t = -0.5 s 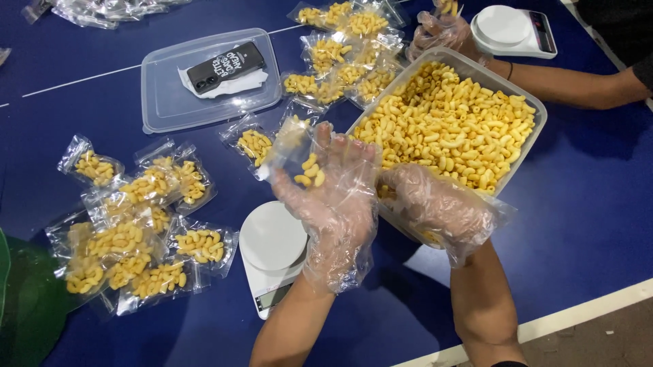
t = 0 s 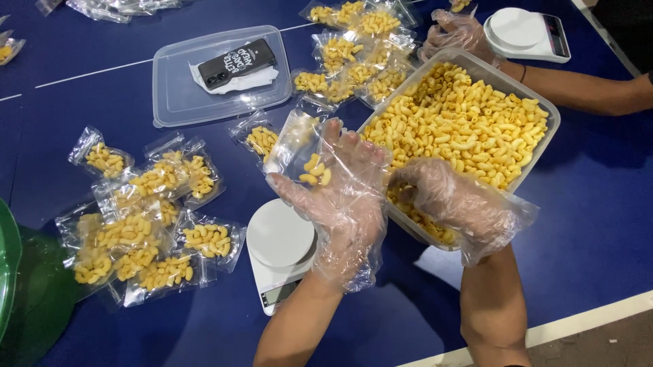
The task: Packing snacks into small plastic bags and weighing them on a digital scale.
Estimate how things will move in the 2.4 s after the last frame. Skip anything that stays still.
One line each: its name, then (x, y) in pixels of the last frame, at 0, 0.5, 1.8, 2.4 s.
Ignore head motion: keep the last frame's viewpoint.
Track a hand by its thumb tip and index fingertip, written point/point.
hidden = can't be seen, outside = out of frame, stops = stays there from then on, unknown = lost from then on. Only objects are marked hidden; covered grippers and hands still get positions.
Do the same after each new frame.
left hand: (272, 175)/(331, 125) (265, 188)/(322, 126) (274, 197)/(329, 126) (280, 201)/(329, 128)
right hand: (419, 197)/(399, 181) (423, 190)/(418, 160) (387, 196)/(399, 176) (388, 191)/(382, 176)

